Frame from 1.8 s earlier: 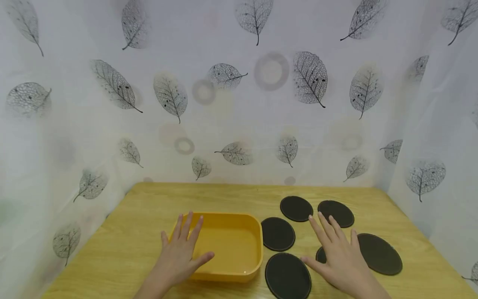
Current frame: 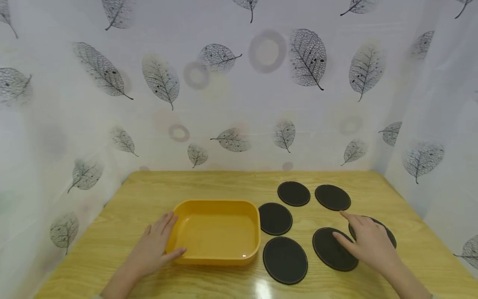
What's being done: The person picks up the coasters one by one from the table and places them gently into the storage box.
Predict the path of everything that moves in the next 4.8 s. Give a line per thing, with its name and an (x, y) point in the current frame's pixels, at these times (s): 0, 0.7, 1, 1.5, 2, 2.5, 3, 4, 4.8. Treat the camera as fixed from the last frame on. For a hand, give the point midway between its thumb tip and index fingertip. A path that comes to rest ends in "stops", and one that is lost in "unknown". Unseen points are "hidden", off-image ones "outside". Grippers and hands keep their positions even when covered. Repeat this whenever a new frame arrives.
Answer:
round black coaster: (373, 236) (373, 236) (373, 236) (373, 236) (372, 235) (375, 237) (382, 241) (378, 232) (326, 211)
right hand: (336, 223) (354, 220) (359, 222) (361, 227) (363, 230) (366, 227) (379, 223) (382, 217) (337, 202)

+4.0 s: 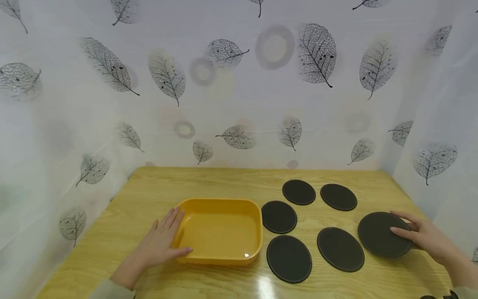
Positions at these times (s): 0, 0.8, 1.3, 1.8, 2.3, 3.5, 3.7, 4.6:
round black coaster: (385, 234) (332, 212) (281, 209) (249, 209) (230, 213) (231, 235) stops
right hand: (389, 219) (344, 203) (292, 198) (259, 197) (239, 199) (268, 199) (279, 200) (320, 208)

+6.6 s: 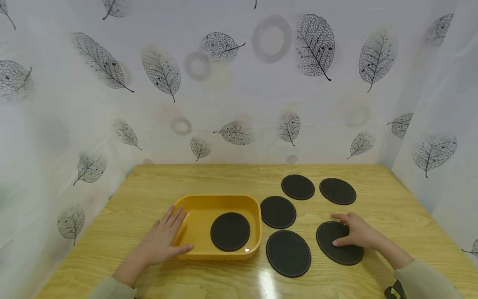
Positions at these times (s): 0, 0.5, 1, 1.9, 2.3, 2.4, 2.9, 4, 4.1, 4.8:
round black coaster: (340, 243) (340, 244) (341, 247) (345, 251) (336, 238) (333, 233) (319, 223) (262, 213) (258, 213) (240, 213)
right hand: (333, 230) (331, 234) (333, 237) (341, 231) (338, 220) (337, 216) (325, 209) (270, 198) (267, 198) (246, 198)

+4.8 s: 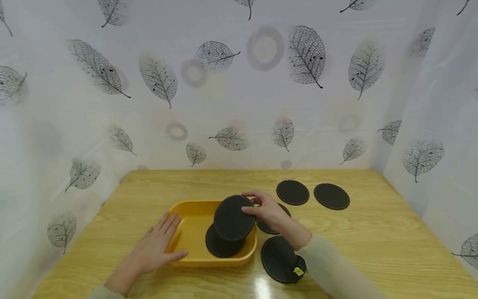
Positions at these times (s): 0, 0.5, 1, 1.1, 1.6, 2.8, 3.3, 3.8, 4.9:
round black coaster: (235, 218) (227, 217) (229, 225) (231, 234) stops
right hand: (241, 202) (235, 202) (238, 204) (241, 204) (264, 209) (287, 221) (286, 230) (284, 236) (280, 248)

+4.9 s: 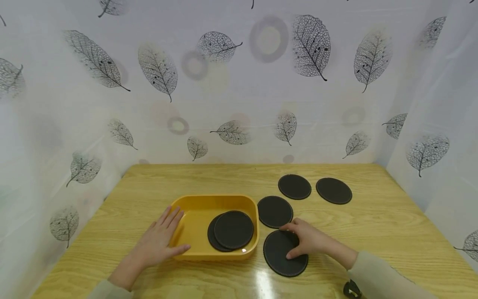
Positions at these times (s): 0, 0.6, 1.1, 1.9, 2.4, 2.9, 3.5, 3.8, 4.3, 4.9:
round black coaster: (285, 253) (286, 255) (288, 255) (290, 256) (291, 239) (293, 218) (292, 207) (287, 206) (266, 207) (242, 207)
right hand: (282, 243) (283, 246) (283, 245) (288, 238) (293, 223) (300, 204) (302, 196) (297, 196) (278, 195) (254, 195)

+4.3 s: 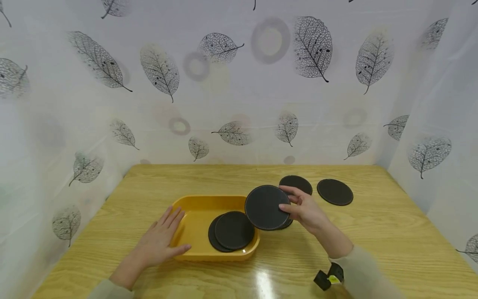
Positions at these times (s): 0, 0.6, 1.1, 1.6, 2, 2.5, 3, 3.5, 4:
round black coaster: (267, 208) (242, 207) (235, 211) (235, 218) (233, 226) stops
right hand: (279, 196) (255, 196) (245, 198) (251, 200) (262, 199) (278, 201) (286, 200) (286, 195) (284, 196)

